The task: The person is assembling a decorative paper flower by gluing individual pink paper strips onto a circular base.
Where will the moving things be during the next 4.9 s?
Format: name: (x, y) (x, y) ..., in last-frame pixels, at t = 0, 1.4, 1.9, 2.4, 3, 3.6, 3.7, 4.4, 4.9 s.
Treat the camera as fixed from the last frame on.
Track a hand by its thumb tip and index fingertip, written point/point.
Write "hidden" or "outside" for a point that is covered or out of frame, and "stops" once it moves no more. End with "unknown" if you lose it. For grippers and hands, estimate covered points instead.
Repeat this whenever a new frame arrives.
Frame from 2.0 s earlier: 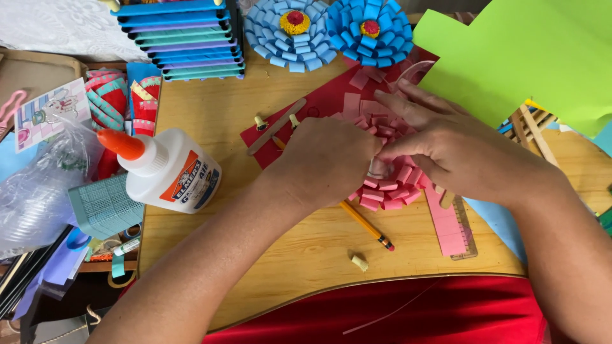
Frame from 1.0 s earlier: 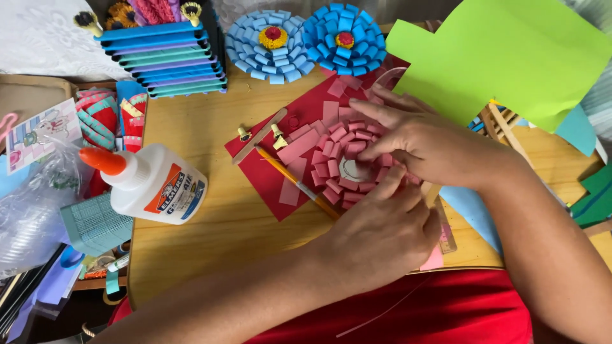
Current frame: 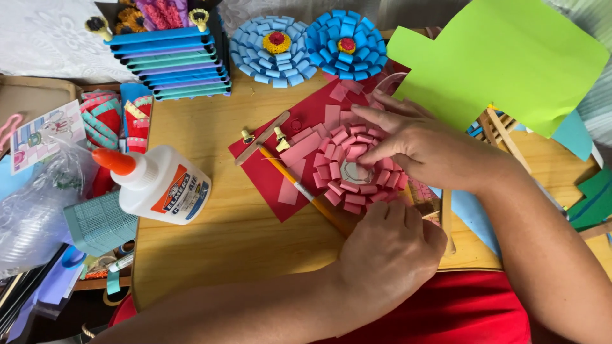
wooden popsicle stick: (407, 196) (361, 139) (365, 139) (363, 139) (366, 140) (365, 143) (366, 145) (372, 146) (373, 147)
pink paper flower: (359, 167) (367, 174) (366, 173) (366, 172) (365, 173) (366, 174) (366, 175) stops
left hand: (405, 222)/(418, 232) (357, 148)/(350, 155) (357, 146)/(354, 153) (354, 143)/(363, 141) (357, 145)/(354, 154) (354, 150)/(357, 149) (356, 152)/(357, 154) (361, 155)/(363, 153) (363, 154)/(366, 155)
right hand: (412, 151)/(357, 167) (389, 153)/(349, 170) (388, 155)/(348, 170) (392, 156)/(351, 171) (388, 156)/(349, 170) (376, 156)/(368, 130) (381, 158)/(369, 132) (383, 155)/(367, 128) (383, 154)/(367, 127)

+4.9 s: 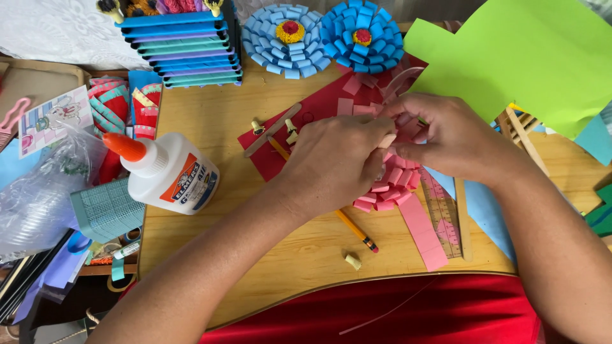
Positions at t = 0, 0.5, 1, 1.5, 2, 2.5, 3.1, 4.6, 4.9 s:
wooden popsicle stick: (386, 140) (386, 139) (377, 137) (375, 138) (379, 137) (379, 139) (374, 137) (382, 141) (386, 142)
left hand: (376, 147)/(379, 148) (380, 147)/(380, 144) (366, 143)/(366, 146) (364, 143)/(363, 148) (377, 147)/(380, 142) (373, 148)/(372, 146) (364, 148)/(365, 151) (375, 152)/(388, 129) (381, 154)/(390, 137)
right hand: (395, 149)/(379, 120) (395, 151)/(381, 122) (393, 148)/(381, 125) (391, 148)/(379, 125) (400, 129)/(384, 115) (394, 143)/(381, 120) stops

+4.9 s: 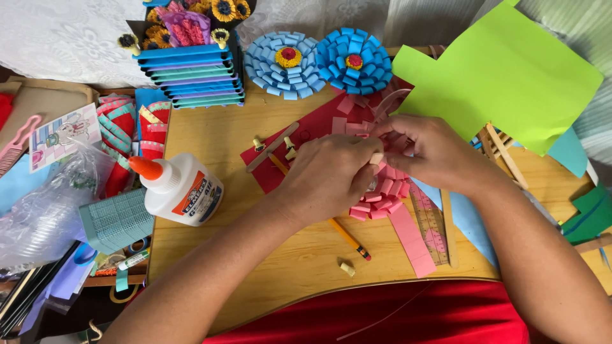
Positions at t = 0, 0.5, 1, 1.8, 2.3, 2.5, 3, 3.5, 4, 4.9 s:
wooden popsicle stick: (376, 159) (379, 161) (378, 160) (372, 155) (370, 153) (370, 153) (368, 150) (312, 97) (313, 115) (315, 141)
left hand: (371, 169)/(379, 154) (375, 171)/(378, 163) (374, 171)/(377, 162) (363, 165)/(370, 152) (363, 166)/(368, 155) (361, 164)/(368, 152) (360, 163)/(365, 152) (307, 125)/(300, 112) (307, 153)/(303, 143) (294, 147)/(295, 144)
right hand: (387, 158)/(372, 137) (390, 161)/(371, 135) (390, 159)/(372, 134) (380, 158)/(365, 142) (376, 165)/(360, 162) (377, 162)/(360, 156) (374, 162)/(360, 156) (394, 146)/(373, 136) (373, 149)/(350, 129) (381, 135)/(367, 122)

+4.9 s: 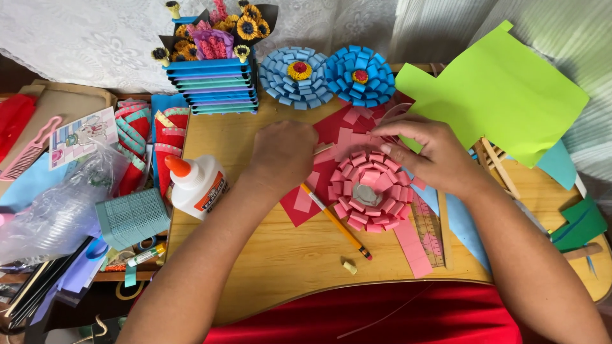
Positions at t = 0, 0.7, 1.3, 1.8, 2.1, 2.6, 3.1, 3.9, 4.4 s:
white glue bottle with orange cap: (197, 186) (197, 186) (197, 186) (197, 186) (197, 186) (197, 186) (197, 186) (317, 68) outside
wooden popsicle stick: (321, 149) (374, 132) hidden hidden hidden hidden (314, 157) stops
short pink paper strip: hidden (368, 148) (384, 137) (384, 138) (375, 140) (382, 149) (385, 133) (386, 131) (388, 128)
left hand: (302, 155)/(303, 151) (354, 153)/(362, 144) (314, 140)/(323, 140) (361, 142)/(370, 126) (363, 144)/(377, 125) (375, 156)/(397, 141) (162, 155)/outside (313, 117)/(291, 71) outside
right hand: (383, 146)/(371, 133) (375, 149)/(385, 127) (394, 131)/(405, 115) (393, 134)/(401, 116) (386, 143)/(397, 134) (388, 149)/(397, 128) (390, 141)/(392, 128) (387, 142)/(395, 136) (391, 139)/(393, 121)

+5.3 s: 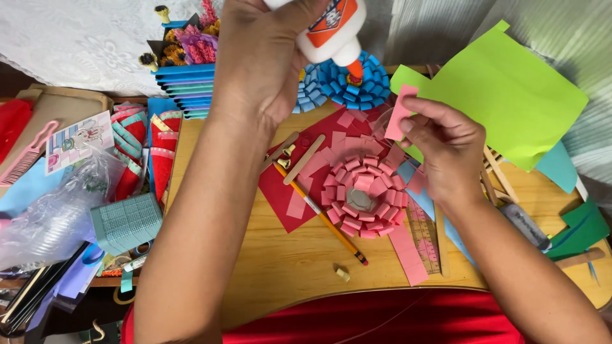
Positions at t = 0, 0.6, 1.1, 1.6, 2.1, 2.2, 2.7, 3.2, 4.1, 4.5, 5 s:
white glue bottle with orange cap: (328, 24) (371, 39) (369, 39) (369, 41) (357, 36) (351, 32) (276, 77) (229, 107) (220, 114) stops
short pink paper strip: (401, 113) (377, 115) (377, 115) (377, 116) (379, 115) (381, 113) (382, 114) (381, 122) (375, 131) (376, 133) (368, 138)
left hand: outside (385, 14)/(372, 13) (377, 17)/(365, 5) (379, 16)/(369, 4) (370, 11)/(359, 8) (368, 8)/(361, 16) (297, 77)/(312, 76) (210, 121)/(234, 122) (259, 152)/(269, 147) (369, 154)/(377, 141) (363, 151)/(372, 146)
right hand: (402, 123)/(407, 103) (382, 143)/(387, 109) (382, 144)/(387, 108) (382, 145)/(386, 109) (383, 142)/(390, 107) (383, 141)/(391, 107) (388, 135)/(393, 107) (389, 134)/(390, 112) (388, 135)/(382, 118) (383, 141)/(384, 119) (377, 153)/(386, 112)

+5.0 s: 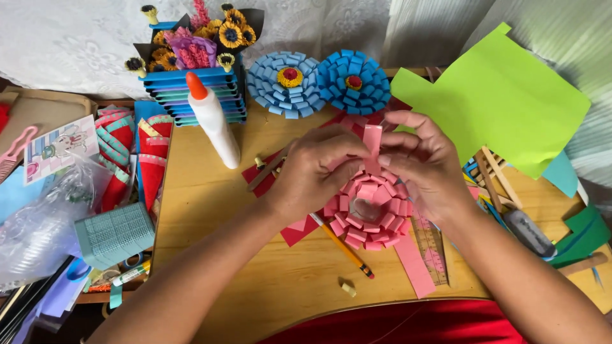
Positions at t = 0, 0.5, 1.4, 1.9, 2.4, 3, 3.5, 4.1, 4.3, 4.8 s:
short pink paper strip: (372, 146) (372, 150) (372, 151) (372, 153) (371, 156) (370, 157) (370, 157) (366, 162) stops
left hand: (368, 160)/(378, 155) (374, 159)/(370, 156) (375, 155)/(368, 157) (375, 156)/(370, 159) (373, 160)/(367, 154) (372, 159)/(365, 159) (371, 160)/(366, 161) (361, 164)/(361, 157) stops
right hand: (381, 160)/(389, 117) (379, 164)/(379, 128) (376, 163)/(380, 146) (375, 159)/(378, 148) (376, 158)/(377, 150) (375, 159)/(375, 152) (374, 159)/(373, 153) (367, 166)/(367, 161) stops

